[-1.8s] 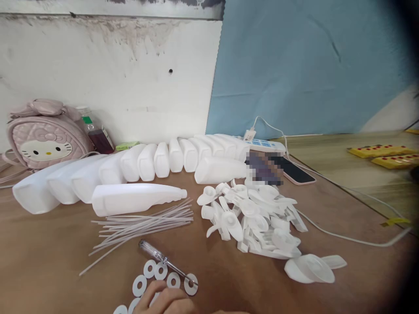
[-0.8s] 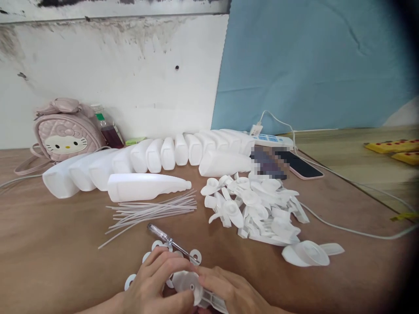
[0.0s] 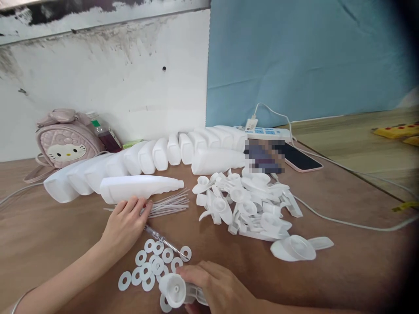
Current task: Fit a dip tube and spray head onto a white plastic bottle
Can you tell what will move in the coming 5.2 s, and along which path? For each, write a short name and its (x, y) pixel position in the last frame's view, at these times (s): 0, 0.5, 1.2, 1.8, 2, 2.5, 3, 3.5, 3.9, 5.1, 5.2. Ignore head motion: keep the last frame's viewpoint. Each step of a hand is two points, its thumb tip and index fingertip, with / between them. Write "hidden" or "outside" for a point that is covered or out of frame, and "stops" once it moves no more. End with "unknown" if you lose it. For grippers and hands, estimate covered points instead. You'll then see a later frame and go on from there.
white trigger spray head: (182, 291) (182, 293) (191, 255) (190, 255) (190, 255) (189, 256) (189, 256) (193, 259) (196, 261) (189, 262) (189, 260)
thin translucent dip tube: hidden hidden (116, 203) (118, 210) (120, 209) (116, 211) (114, 216) (138, 171) (122, 261) (171, 215) (165, 216)
left hand: (138, 210)/(148, 204) (140, 209)/(144, 214) (152, 224)/(143, 217) (154, 233)/(151, 221) (154, 234)/(150, 221) (153, 234)/(150, 224) (162, 246)/(160, 231) (187, 253)/(189, 251) (191, 264)/(191, 257) (187, 266)/(179, 264) (187, 263)/(180, 262)
right hand: (191, 295)/(181, 275) (191, 302)/(180, 281) (198, 266)/(191, 245) (198, 267)/(189, 245) (198, 267)/(189, 244) (197, 269)/(189, 245) (197, 269)/(187, 247) (198, 270)/(189, 251) (198, 269)/(189, 250) (190, 271)/(187, 254) (190, 283)/(188, 254)

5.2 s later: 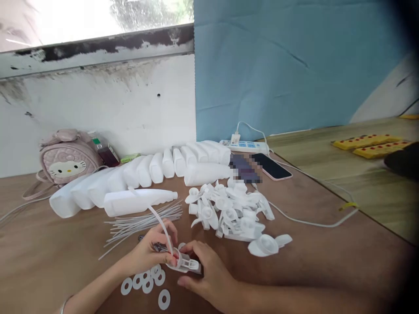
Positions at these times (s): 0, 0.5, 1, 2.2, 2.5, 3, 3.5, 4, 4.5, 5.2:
white trigger spray head: (183, 263) (185, 261) (189, 261) (186, 264) (191, 249) (196, 240) (194, 239) (193, 243) (201, 235) (200, 240)
thin translucent dip tube: (162, 225) (163, 216) (164, 216) (111, 285) (122, 273) (140, 233) (138, 237) (165, 249) hidden hidden
white plastic bottle: (67, 200) (67, 200) (67, 200) (32, 211) outside outside (13, 283) (95, 265) (129, 255) (121, 261)
left hand: (180, 263)/(175, 263) (144, 276)/(143, 251) (60, 238)/(43, 238) (14, 224)/(12, 227) outside outside outside (52, 292)/(55, 283) (92, 278)/(92, 272) unknown
right hand: (184, 282)/(182, 257) (190, 277)/(186, 257) (186, 271)/(187, 256) (186, 275)/(177, 258) (184, 265)/(181, 244) (188, 249)/(188, 232) (188, 248)/(187, 232) (186, 255)/(186, 236) (190, 249)/(192, 233) (189, 250)/(189, 243)

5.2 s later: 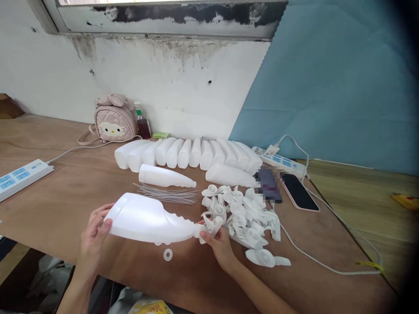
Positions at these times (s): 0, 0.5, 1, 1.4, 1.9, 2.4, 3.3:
white plastic bottle: (153, 219) (151, 222) (149, 219) (155, 217) (153, 220) (147, 228) (154, 217)

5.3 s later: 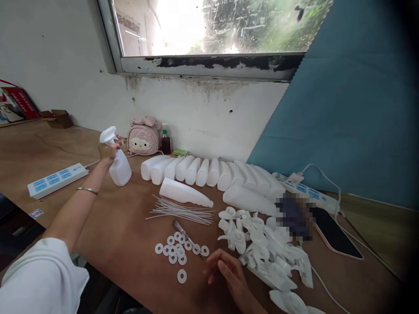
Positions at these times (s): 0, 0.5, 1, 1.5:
white trigger spray head: (108, 135) (119, 127) stops
white plastic bottle: (118, 166) (127, 156) stops
left hand: (128, 141)/(126, 138) (132, 144)/(117, 141) (135, 150)/(117, 146) (128, 154)/(111, 147)

